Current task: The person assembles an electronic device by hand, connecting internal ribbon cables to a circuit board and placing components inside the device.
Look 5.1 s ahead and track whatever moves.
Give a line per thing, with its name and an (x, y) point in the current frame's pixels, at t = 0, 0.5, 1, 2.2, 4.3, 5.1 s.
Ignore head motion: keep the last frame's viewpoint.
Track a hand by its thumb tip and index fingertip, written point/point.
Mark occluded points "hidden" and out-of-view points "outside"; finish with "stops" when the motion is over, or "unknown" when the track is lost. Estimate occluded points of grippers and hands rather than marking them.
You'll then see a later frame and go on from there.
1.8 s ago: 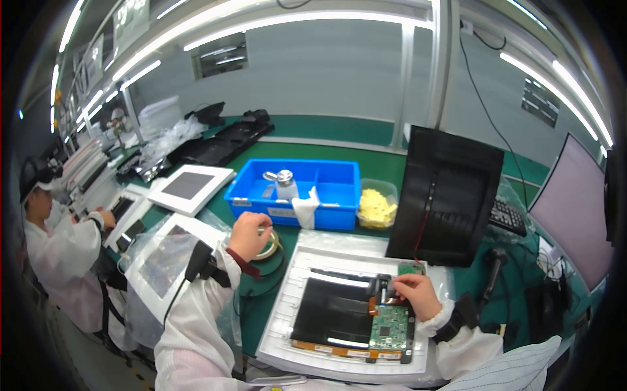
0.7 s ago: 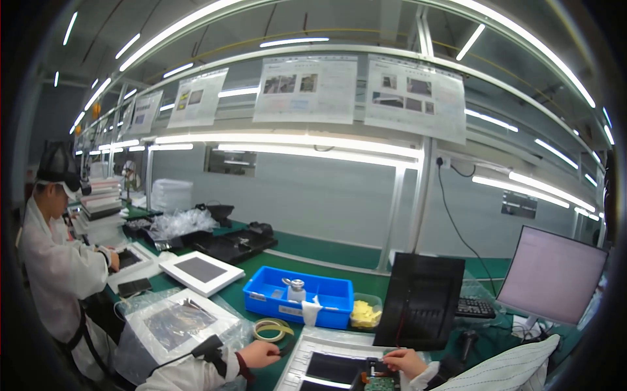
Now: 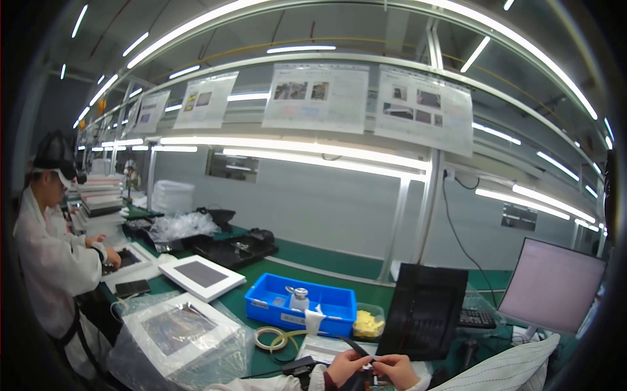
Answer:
roll of black tape with yellow backing: (271, 339) (271, 340) (270, 340) (272, 339) (276, 335) (286, 336)
left hand: (375, 357)/(374, 359) (373, 369)/(369, 363) (347, 380)/(353, 377) (369, 377)/(367, 376) (360, 367)/(358, 369) (366, 386)/(366, 387)
right hand: (372, 364)/(368, 364) (373, 367)/(370, 364) (373, 372)/(373, 370) (371, 376)/(370, 375) (389, 367)/(388, 367) (377, 387)/(377, 384)

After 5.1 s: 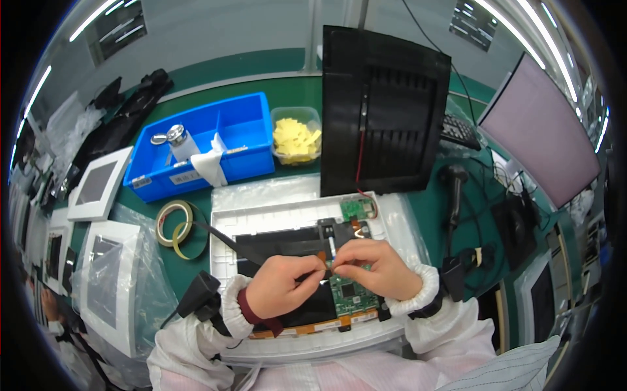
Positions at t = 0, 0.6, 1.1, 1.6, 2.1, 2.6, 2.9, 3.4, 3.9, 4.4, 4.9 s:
left hand: (320, 277)/(321, 276) (323, 276)/(322, 283) (306, 277)/(308, 266) (324, 296)/(325, 292) (324, 297)/(325, 294) (322, 292)/(323, 286) (322, 291)/(322, 285) (322, 288)/(322, 283) stops
right hand: (338, 273)/(337, 267) (335, 277)/(334, 276) (339, 277)/(334, 277) (335, 289)/(331, 290) (334, 289)/(330, 288) (335, 290)/(333, 282) (335, 289)/(333, 283) (337, 288)/(334, 282) (335, 289)/(336, 283) (335, 288)/(335, 283) (336, 284)/(335, 278)

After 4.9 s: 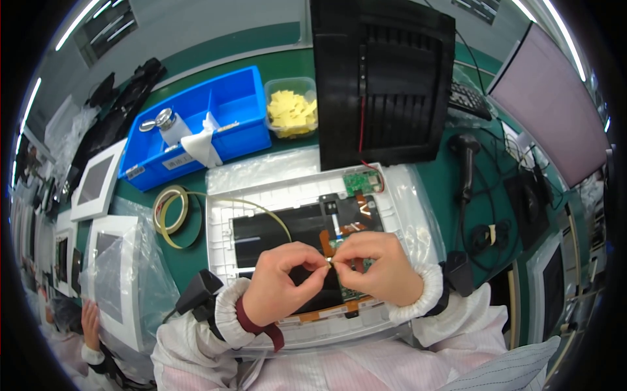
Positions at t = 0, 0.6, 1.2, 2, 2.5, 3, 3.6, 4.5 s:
small piece of black tape: (329, 262) (339, 254) (353, 237) (369, 221) (374, 217) (362, 229) (371, 231) (369, 213)
left hand: (320, 272)/(319, 267) (331, 259)/(329, 255) (342, 251)/(339, 246) (308, 136)/(304, 136) (285, 107)/(282, 107) (252, 99)/(249, 100) (293, 112)/(298, 108) (288, 107)/(290, 106)
right hand: (340, 268)/(338, 262) (346, 264)/(349, 250) (361, 241)/(360, 240) (375, 219)/(374, 225) (380, 212)/(381, 219) (366, 239)/(365, 236) (374, 233)/(374, 233) (375, 213)/(376, 216)

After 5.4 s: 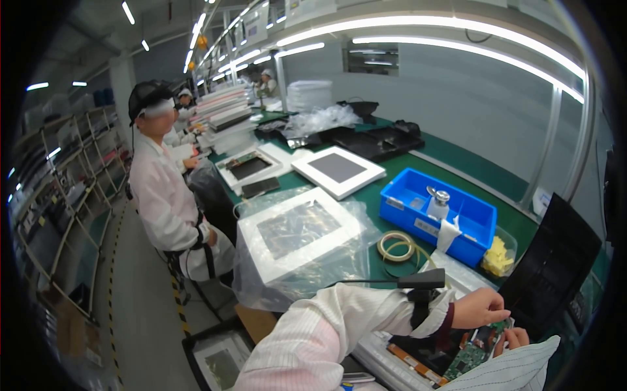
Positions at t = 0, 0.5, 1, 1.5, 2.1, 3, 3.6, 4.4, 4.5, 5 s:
small piece of black tape: (506, 329) (494, 334) (491, 335) (488, 337) (485, 339) (479, 336) (474, 343) (465, 338) stops
left hand: (506, 315)/(491, 319) (489, 337)/(481, 342) (488, 334)/(479, 341) (485, 337)/(479, 341) (486, 337)/(476, 343) (472, 337)/(467, 337) (464, 345)/(466, 341) (454, 330)/(456, 330) (456, 330)/(458, 329) (462, 335)/(466, 333)
right hand: (505, 337)/(507, 332) (492, 347)/(494, 341) (486, 348)/(490, 343) (486, 348)/(490, 341) (486, 347)/(489, 342) (485, 344)/(490, 338) (471, 350)/(473, 347) (471, 339)/(475, 342) (472, 340)/(477, 342) (474, 345)/(478, 345)

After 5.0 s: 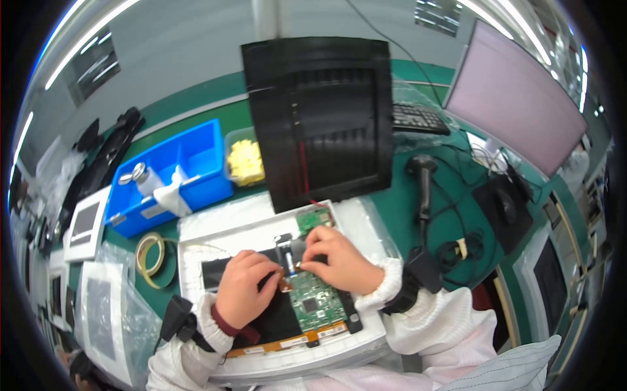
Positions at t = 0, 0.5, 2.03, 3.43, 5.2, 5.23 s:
roll of black tape with yellow backing: (151, 256) (151, 256) (151, 256) (147, 258) (138, 262) (137, 261)
left hand: (276, 277)/(277, 272) (278, 286)/(283, 278) (280, 296)/(292, 282) (245, 293)/(248, 283) (298, 293)/(295, 291) (299, 293)/(295, 291)
right hand: (306, 268)/(310, 263) (298, 277)/(303, 272) (303, 269)/(308, 268) (301, 281)/(289, 282) (313, 285)/(313, 286) (314, 284)/(314, 285)

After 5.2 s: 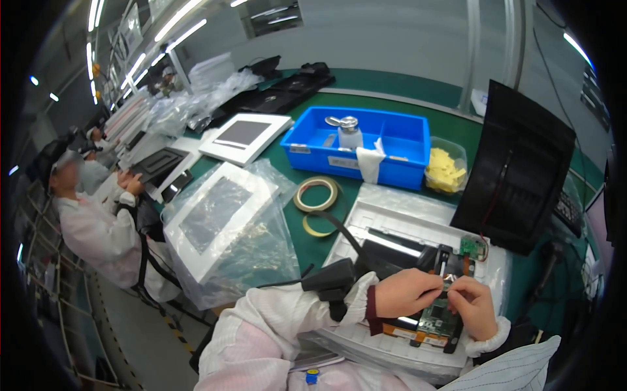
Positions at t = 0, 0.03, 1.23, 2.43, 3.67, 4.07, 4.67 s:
roll of black tape with yellow backing: (316, 195) (317, 195) (337, 197) stops
left hand: (437, 296)/(434, 293) (438, 296)/(435, 293) (429, 293)/(426, 293) (426, 306)/(424, 306) (421, 308)/(422, 307) (419, 310)/(421, 308) (420, 305)/(423, 302)
right hand: (447, 297)/(447, 297) (449, 296)/(448, 297) (452, 285)/(449, 284) (432, 309)/(435, 306) (434, 309)/(433, 306) (431, 312)/(430, 308) (433, 308)/(438, 302)

